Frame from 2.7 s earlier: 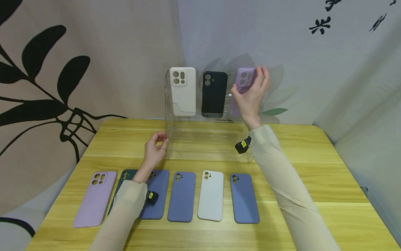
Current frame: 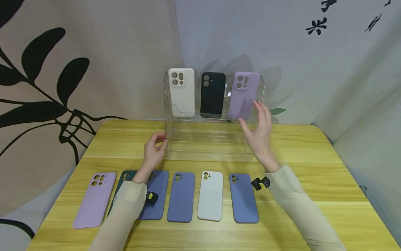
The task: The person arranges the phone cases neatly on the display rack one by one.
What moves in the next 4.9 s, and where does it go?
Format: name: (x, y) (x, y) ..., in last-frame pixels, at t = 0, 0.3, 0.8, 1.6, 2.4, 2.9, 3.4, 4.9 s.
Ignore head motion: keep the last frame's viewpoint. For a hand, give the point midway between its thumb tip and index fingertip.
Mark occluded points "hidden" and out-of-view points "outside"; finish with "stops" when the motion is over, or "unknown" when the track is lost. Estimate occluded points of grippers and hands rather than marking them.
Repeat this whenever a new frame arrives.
blue phone case: (244, 198) (244, 198) (244, 198) (244, 198) (244, 198) (243, 198) (244, 199) (243, 183)
right hand: (244, 111) (243, 121) (241, 139) (236, 160) (233, 176) (231, 178) (231, 179) (232, 163)

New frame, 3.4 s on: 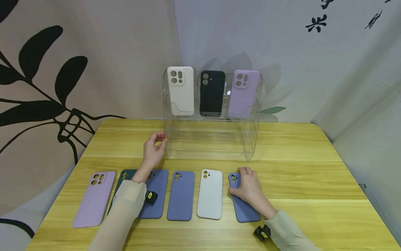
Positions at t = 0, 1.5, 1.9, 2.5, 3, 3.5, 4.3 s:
blue phone case: (244, 197) (243, 182) (236, 173) (217, 158) (200, 141) (185, 122) (180, 105)
right hand: (230, 178) (231, 162) (225, 154) (207, 140) (191, 123) (177, 106) (173, 92)

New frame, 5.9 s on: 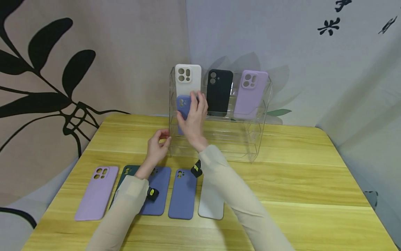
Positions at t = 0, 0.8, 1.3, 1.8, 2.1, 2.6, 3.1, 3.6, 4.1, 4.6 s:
small white phone case: (212, 195) (212, 195) (212, 195) (212, 195) (212, 195) (212, 195) (212, 195) (213, 192) (217, 193) (220, 187)
right hand: (181, 102) (191, 113) (197, 128) (201, 147) (203, 156) (205, 166) (201, 171) (200, 175) (202, 177) (206, 170)

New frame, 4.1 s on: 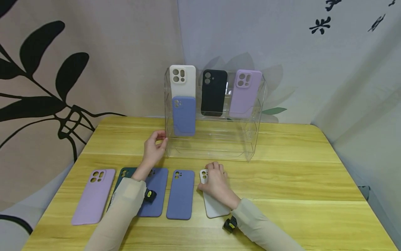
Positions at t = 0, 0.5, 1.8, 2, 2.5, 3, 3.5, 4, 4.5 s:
small white phone case: (214, 192) (218, 186) (217, 156) (218, 147) (217, 120) (214, 107) (215, 110) (213, 115) (213, 118)
right hand: (199, 177) (203, 170) (206, 139) (207, 129) (208, 103) (206, 92) (207, 96) (206, 100) (205, 102)

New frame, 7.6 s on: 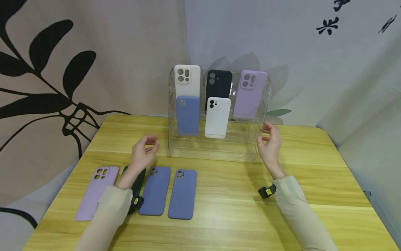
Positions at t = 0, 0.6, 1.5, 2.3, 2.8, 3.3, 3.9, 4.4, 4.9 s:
lilac phone case: (97, 193) (97, 193) (100, 193) (107, 180) (124, 168) (146, 160) (175, 149) (202, 135) (232, 118)
left hand: (154, 142) (112, 155) (107, 169) (113, 155) (129, 145) (150, 137) (178, 128) (204, 115) (232, 96)

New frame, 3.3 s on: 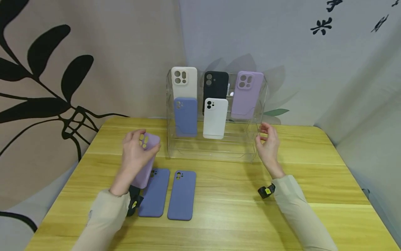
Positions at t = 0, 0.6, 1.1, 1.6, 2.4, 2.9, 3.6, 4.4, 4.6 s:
lilac phone case: (143, 161) (171, 150) (198, 136) (228, 119) (245, 105) (246, 111) (246, 119) stops
left hand: (148, 139) (176, 129) (202, 116) (229, 97) (245, 86) (247, 92) (247, 101) stops

